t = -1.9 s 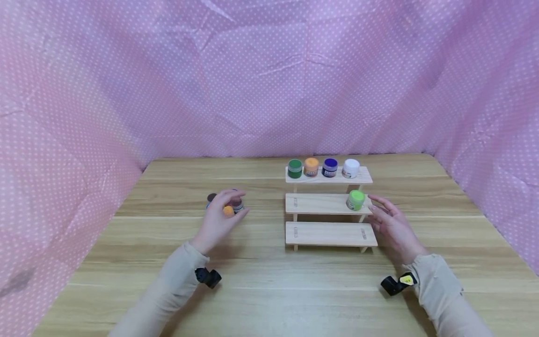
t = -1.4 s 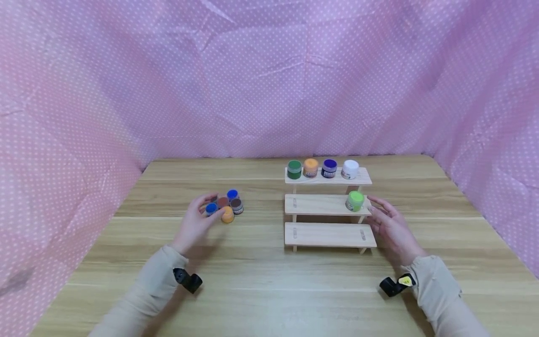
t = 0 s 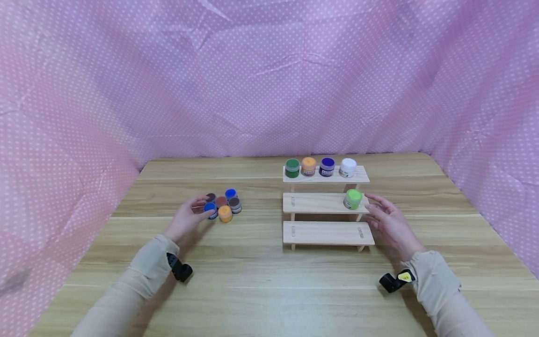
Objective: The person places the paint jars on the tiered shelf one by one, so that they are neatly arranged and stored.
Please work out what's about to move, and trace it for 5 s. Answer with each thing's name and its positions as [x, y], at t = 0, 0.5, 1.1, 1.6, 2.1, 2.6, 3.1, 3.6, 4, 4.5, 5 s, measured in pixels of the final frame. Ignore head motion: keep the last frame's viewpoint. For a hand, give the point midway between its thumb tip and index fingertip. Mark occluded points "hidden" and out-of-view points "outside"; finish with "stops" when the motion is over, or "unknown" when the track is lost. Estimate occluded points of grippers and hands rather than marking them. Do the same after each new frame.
light blue paint jar: [211, 211] [211, 211] [211, 211] [210, 212] [208, 214] [202, 208] [201, 204] [201, 202] [205, 202] [214, 200] [230, 197]
left hand: [207, 206] [209, 208] [209, 209] [209, 212] [205, 211] [200, 207] [198, 200] [199, 197] [203, 198] [210, 196] [227, 192]

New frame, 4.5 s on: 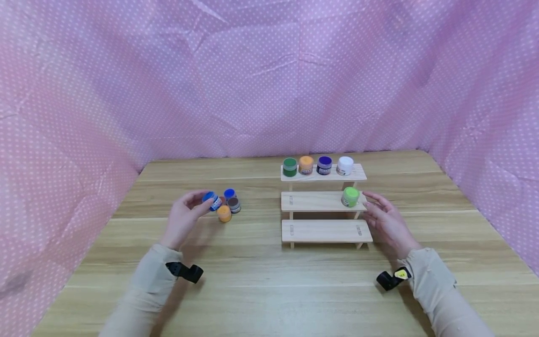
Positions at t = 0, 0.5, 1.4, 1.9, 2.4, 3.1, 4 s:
light blue paint jar: [212, 200] [228, 196] [267, 186] [294, 189] [314, 197] [325, 197] [331, 197]
left hand: [209, 196] [225, 192] [266, 180] [295, 185] [316, 191] [329, 192] [336, 195]

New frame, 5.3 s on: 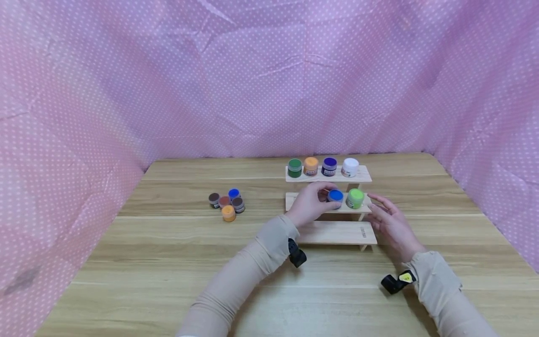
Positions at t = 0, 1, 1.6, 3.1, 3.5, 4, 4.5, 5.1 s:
left hand: [340, 197] [318, 198] [303, 201] [277, 214] [264, 217] [246, 215] [230, 212] [227, 212]

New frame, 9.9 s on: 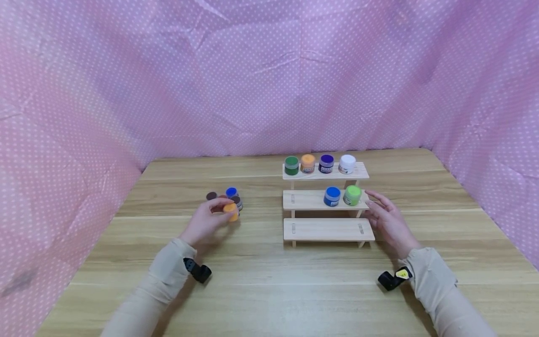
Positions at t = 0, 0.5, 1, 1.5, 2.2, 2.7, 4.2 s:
orange paint jar: [231, 213] [234, 209] [238, 202] [248, 195] [267, 192] [281, 193] [309, 196]
left hand: [231, 210] [234, 206] [237, 197] [247, 190] [267, 187] [282, 189] [313, 194]

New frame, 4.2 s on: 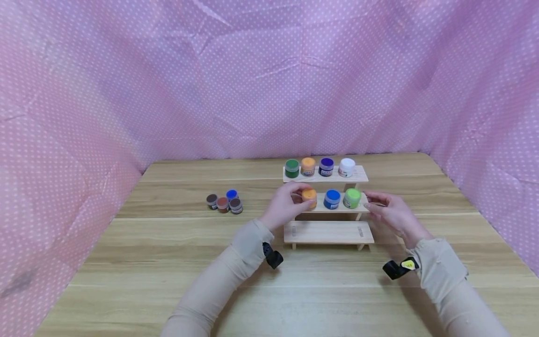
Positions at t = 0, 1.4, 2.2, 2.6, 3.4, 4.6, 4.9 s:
left hand: [313, 196] [317, 198] [311, 195] [302, 195] [282, 202] [240, 204] [238, 202]

